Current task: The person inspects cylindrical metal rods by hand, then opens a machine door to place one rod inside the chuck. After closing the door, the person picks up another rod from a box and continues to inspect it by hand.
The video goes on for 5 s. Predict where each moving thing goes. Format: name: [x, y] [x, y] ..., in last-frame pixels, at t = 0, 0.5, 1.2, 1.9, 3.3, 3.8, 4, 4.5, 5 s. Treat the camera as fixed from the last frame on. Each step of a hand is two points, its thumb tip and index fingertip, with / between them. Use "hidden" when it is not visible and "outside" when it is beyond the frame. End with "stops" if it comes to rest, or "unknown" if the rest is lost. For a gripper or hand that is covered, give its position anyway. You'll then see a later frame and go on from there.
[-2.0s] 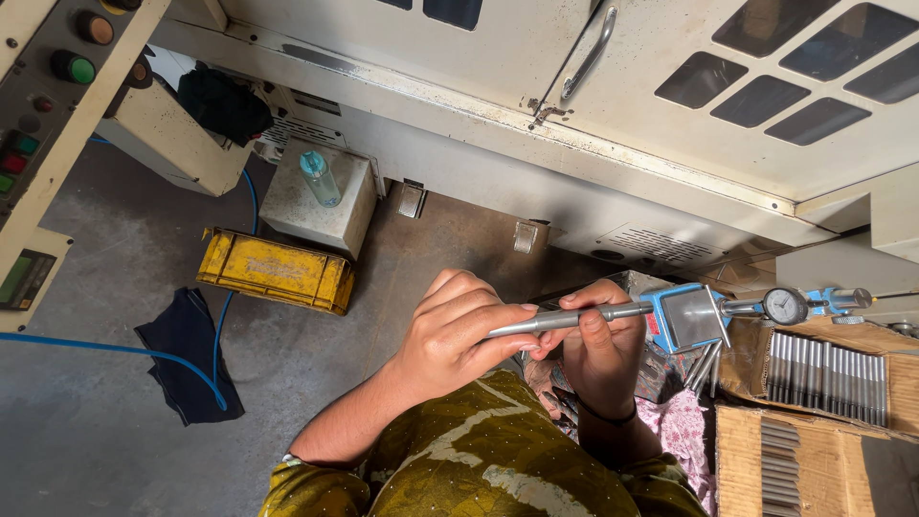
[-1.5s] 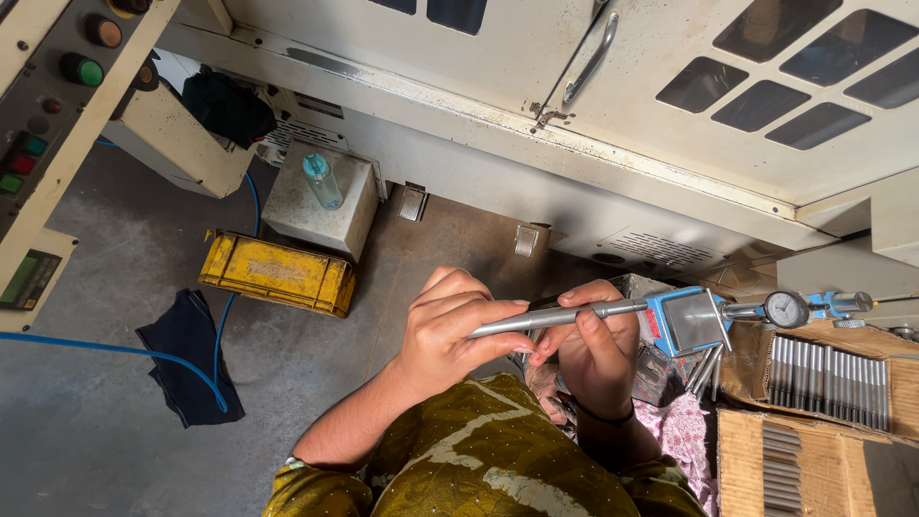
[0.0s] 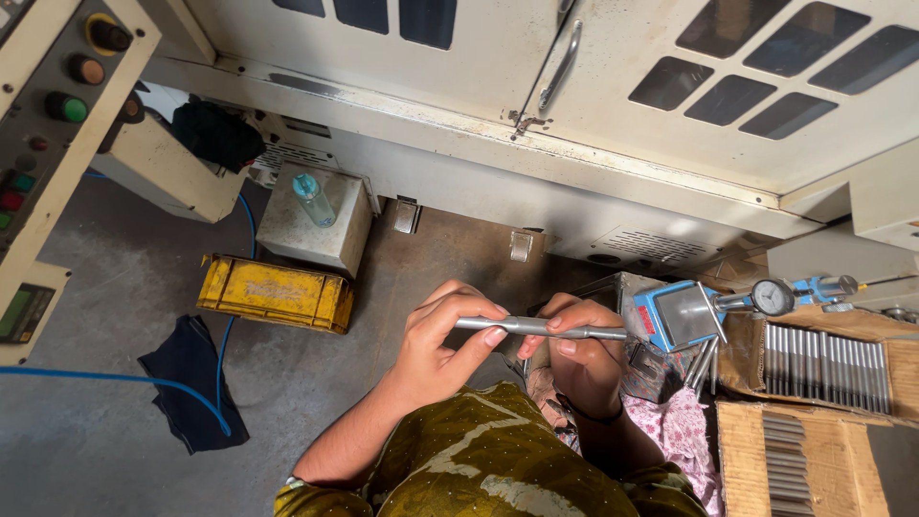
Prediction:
machined cylindrical steel rod: [543, 327] [522, 326] [602, 388] [591, 305] [555, 284] [631, 367] [641, 383] [641, 394] [681, 370]
left hand: [498, 330]/[496, 315] [486, 332]/[480, 306] [602, 371]/[615, 368] [595, 282]/[597, 253] [563, 272]/[544, 236] [655, 339]/[654, 322] [671, 367]/[682, 343] [671, 356]/[670, 347] [682, 332]/[693, 329]
right hand: [566, 344]/[554, 328] [552, 348]/[533, 336] [608, 405]/[593, 379] [600, 309]/[576, 298] [555, 295]/[541, 279] [629, 376]/[626, 357] [639, 390]/[633, 374] [638, 396]/[629, 382] [685, 377]/[677, 360]

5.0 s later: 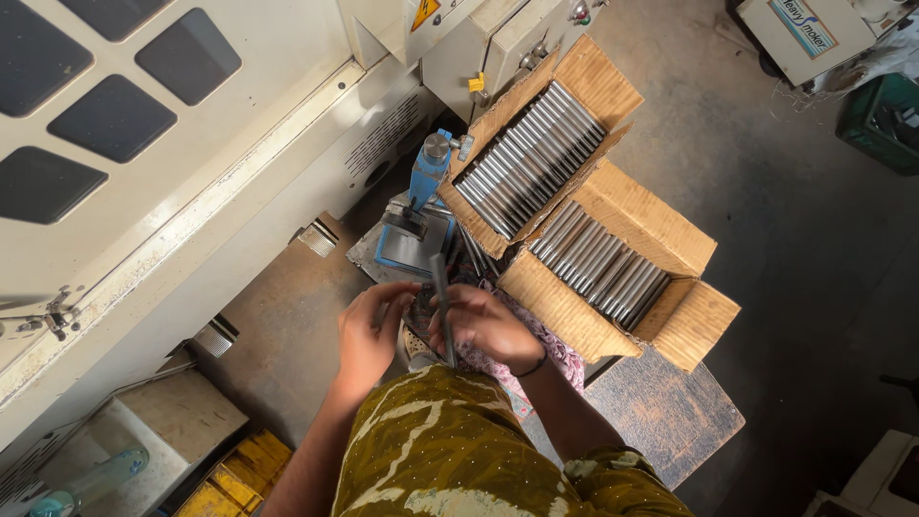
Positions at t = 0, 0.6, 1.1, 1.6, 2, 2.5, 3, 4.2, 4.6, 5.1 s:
machined cylindrical steel rod: [444, 309] [503, 212] hidden hidden hidden hidden hidden hidden hidden hidden
left hand: [403, 297]/[407, 285] [396, 318]/[398, 326] [403, 331]/[406, 339] [412, 334]/[412, 341] [422, 334]/[423, 339] [424, 337]/[425, 340] [422, 341]/[426, 344] [427, 343]/[428, 345] [431, 341]/[432, 343] [437, 333]/[440, 334]
right hand: [451, 313]/[434, 304] [497, 205]/[500, 195] [507, 208]/[498, 200] [539, 187]/[546, 167] [527, 204]/[530, 187] [529, 202]/[532, 192] [536, 190]/[537, 183] [530, 176]/[520, 165] [528, 183]/[522, 177] [514, 164]/[521, 161]

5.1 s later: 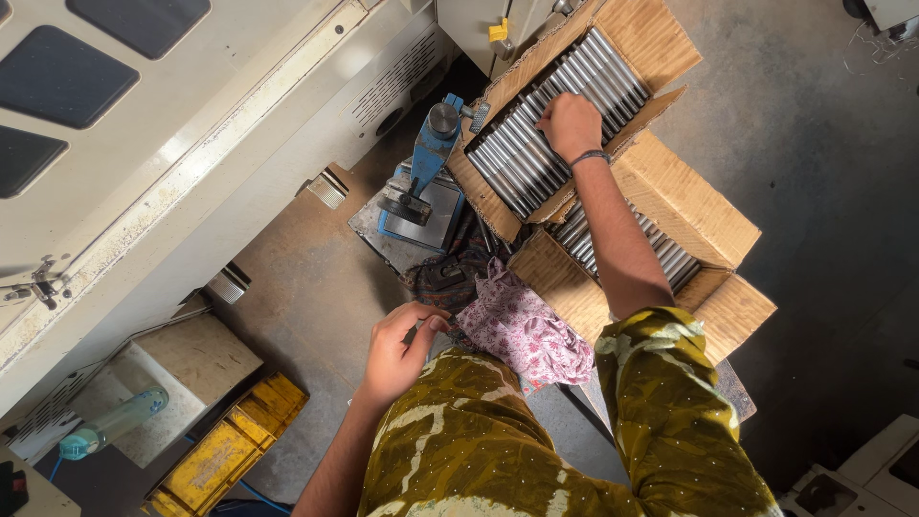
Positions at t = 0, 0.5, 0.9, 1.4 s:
left hand: [440, 318]/[442, 318] [457, 315]/[461, 315] [455, 322]/[459, 320] [460, 312]/[463, 307]
right hand: [539, 123]/[546, 119] [555, 113]/[550, 113] [624, 82]/[614, 86] [772, 190]/[768, 190]

